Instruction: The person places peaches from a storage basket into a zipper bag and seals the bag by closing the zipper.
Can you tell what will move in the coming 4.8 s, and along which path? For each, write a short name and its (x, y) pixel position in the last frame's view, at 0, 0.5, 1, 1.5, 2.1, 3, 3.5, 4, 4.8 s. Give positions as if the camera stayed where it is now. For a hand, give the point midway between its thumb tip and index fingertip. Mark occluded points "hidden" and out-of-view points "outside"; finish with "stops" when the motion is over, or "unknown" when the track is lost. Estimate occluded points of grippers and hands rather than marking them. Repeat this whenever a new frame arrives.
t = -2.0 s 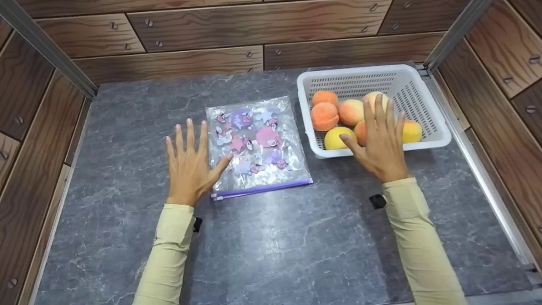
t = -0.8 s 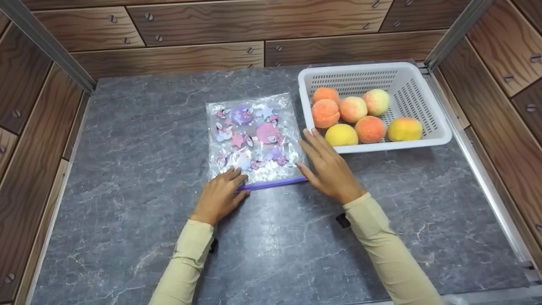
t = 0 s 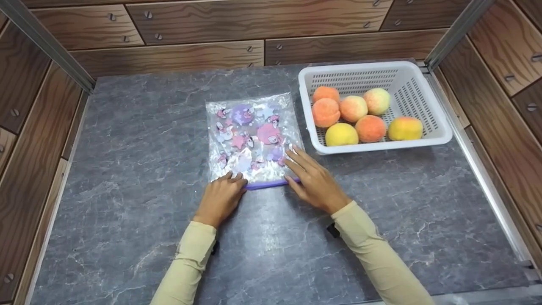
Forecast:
clear cartoon-print bag with purple zipper: (256, 143) (254, 146) (247, 151) (241, 155) (238, 161) (240, 174) (237, 178) (242, 180) (244, 180)
left hand: (253, 190) (246, 192) (249, 192) (256, 192) (266, 192) (285, 185) (281, 176) (263, 175) (262, 176)
right hand: (292, 173) (291, 176) (292, 174) (301, 172) (307, 171) (291, 170) (291, 174) (299, 173) (304, 171)

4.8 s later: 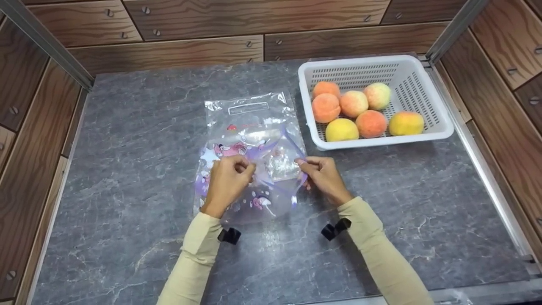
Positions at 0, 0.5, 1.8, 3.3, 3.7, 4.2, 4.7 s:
orange-pink peach: (326, 108) (326, 108) (325, 107) (309, 107) (290, 132) (283, 151) (282, 158)
left hand: (262, 172) (279, 168) (276, 171) stops
right hand: (304, 167) (306, 165) (327, 105) (318, 107) (302, 130) (293, 148) (289, 158)

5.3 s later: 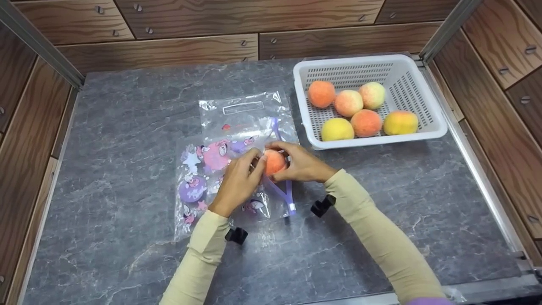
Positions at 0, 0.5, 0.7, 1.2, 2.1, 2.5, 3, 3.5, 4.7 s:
orange-pink peach: (272, 164) (270, 168) (269, 168) (268, 168) (266, 167) (262, 163) (256, 159) stops
right hand: (276, 167) (275, 176) (278, 175) (282, 174) (280, 173) (274, 173) (299, 144) (326, 81) (322, 102)

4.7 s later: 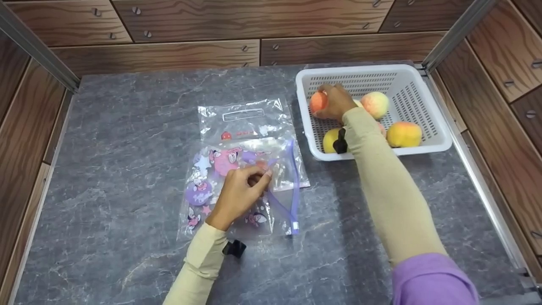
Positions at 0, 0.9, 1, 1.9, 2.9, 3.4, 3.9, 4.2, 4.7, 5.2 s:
orange-red peach: (322, 103) (326, 102) (327, 100) (312, 114) (294, 173) (286, 182) (281, 188) (280, 190) (275, 200) (272, 202)
right hand: (324, 111) (330, 107) (331, 105) (320, 115) (304, 172) (295, 179) (287, 184) (287, 187) (283, 196) (280, 198)

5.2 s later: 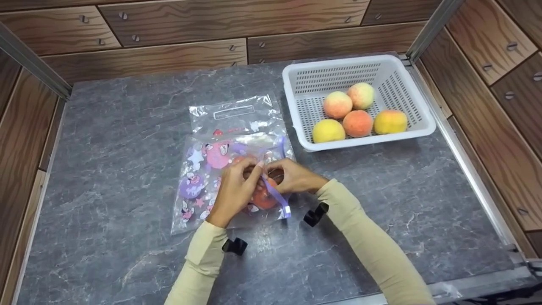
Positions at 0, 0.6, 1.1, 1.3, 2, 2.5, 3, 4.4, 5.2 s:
pink and pale yellow peach: (338, 104) (338, 104) (338, 104) (338, 104) (338, 104) (335, 103) (334, 104) (333, 94) (321, 103)
right hand: (273, 189) (268, 190) (275, 177) (285, 161) (332, 91) (336, 100) (337, 106) (342, 96) (334, 104)

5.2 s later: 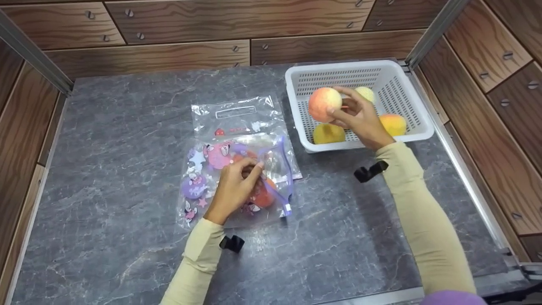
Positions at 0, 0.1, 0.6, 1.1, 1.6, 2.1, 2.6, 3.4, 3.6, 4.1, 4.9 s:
pink and pale yellow peach: (325, 104) (321, 109) (302, 140) (283, 165) (277, 168) (278, 164) (280, 162) (274, 164) (275, 165) (273, 168) (269, 170)
right hand: (336, 106) (333, 111) (315, 140) (296, 164) (287, 168) (290, 164) (290, 164) (283, 164) (282, 167) (280, 172) (279, 173)

